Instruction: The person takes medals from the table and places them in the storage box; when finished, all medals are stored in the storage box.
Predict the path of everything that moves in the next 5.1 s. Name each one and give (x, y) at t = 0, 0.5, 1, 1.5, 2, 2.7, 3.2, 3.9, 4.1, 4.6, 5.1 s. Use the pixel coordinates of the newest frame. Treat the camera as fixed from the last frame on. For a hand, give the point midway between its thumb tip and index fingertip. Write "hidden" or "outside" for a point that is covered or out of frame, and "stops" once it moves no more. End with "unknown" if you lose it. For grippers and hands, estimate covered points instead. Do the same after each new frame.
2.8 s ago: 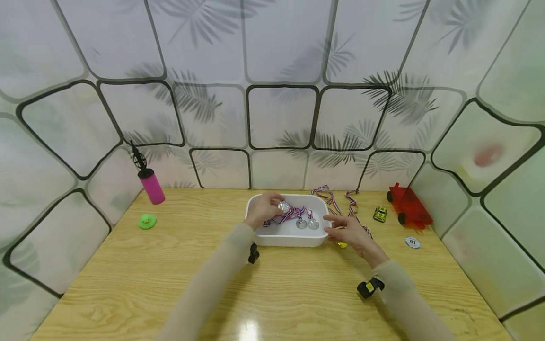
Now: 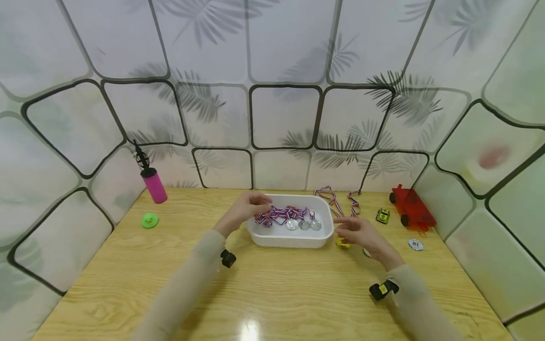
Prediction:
gold medal with striped ribbon: (342, 242) (342, 242) (342, 244) (342, 243) (342, 243) (341, 244) (342, 237) (351, 203) (354, 193) (354, 180) (350, 159)
left hand: (271, 205) (255, 212) (251, 220) stops
right hand: (335, 225) (346, 231) (341, 239) (339, 242) (339, 245) (338, 242) (339, 232) (347, 199) (350, 191) (349, 177) (347, 154)

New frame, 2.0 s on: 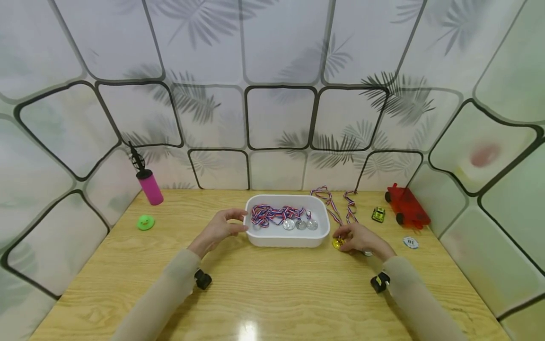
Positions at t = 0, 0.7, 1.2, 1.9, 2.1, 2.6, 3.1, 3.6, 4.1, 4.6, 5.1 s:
gold medal with striped ribbon: (338, 242) (337, 243) (338, 236) (347, 202) (349, 192) (349, 180) (345, 159) (340, 148) (329, 165) (316, 174) (294, 181)
right hand: (336, 244) (335, 241) (335, 231) (343, 199) (346, 191) (344, 176) (342, 154) (337, 144) (325, 160) (312, 170) (291, 178)

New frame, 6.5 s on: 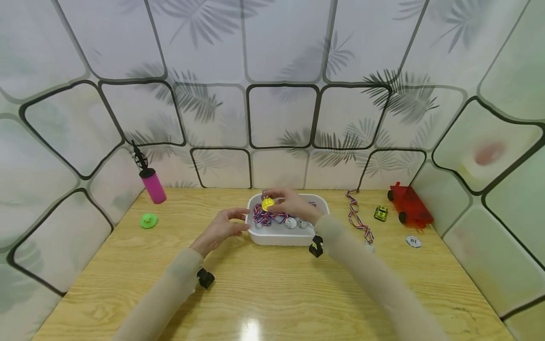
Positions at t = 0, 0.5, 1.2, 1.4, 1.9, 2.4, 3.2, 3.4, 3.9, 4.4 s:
gold medal with striped ribbon: (267, 204) (260, 217) (258, 225) stops
right hand: (265, 203) (258, 216) (255, 223) (256, 223) (260, 221) (270, 217) (314, 209) (322, 210) (346, 223) (362, 232)

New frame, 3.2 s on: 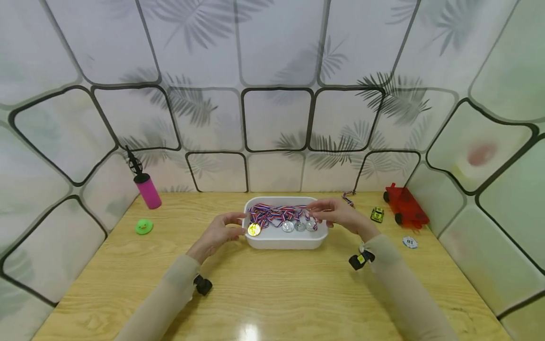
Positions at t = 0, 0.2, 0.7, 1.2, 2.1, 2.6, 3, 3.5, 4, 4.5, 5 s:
silver medal with striped ribbon: (364, 248) (364, 248) (364, 248) (364, 248) (365, 250) (367, 252) (365, 253) (365, 250) (360, 240) (353, 225) (346, 220)
right hand: (310, 211) (319, 212) (343, 225) (359, 233) (364, 248) (364, 254) (363, 255) (362, 252) (358, 236) (351, 219) (345, 214)

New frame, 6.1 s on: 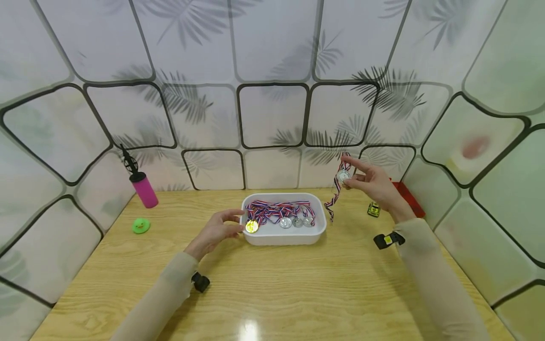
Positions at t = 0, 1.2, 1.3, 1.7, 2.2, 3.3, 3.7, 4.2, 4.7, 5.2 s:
silver medal with striped ribbon: (343, 177) (316, 173) (313, 175) (298, 180) (281, 188) (266, 206) (265, 214) (267, 220) stops
right hand: (343, 169) (315, 165) (312, 166) (297, 173) (279, 183) (265, 202) (264, 213) (265, 219) (266, 221) (277, 211)

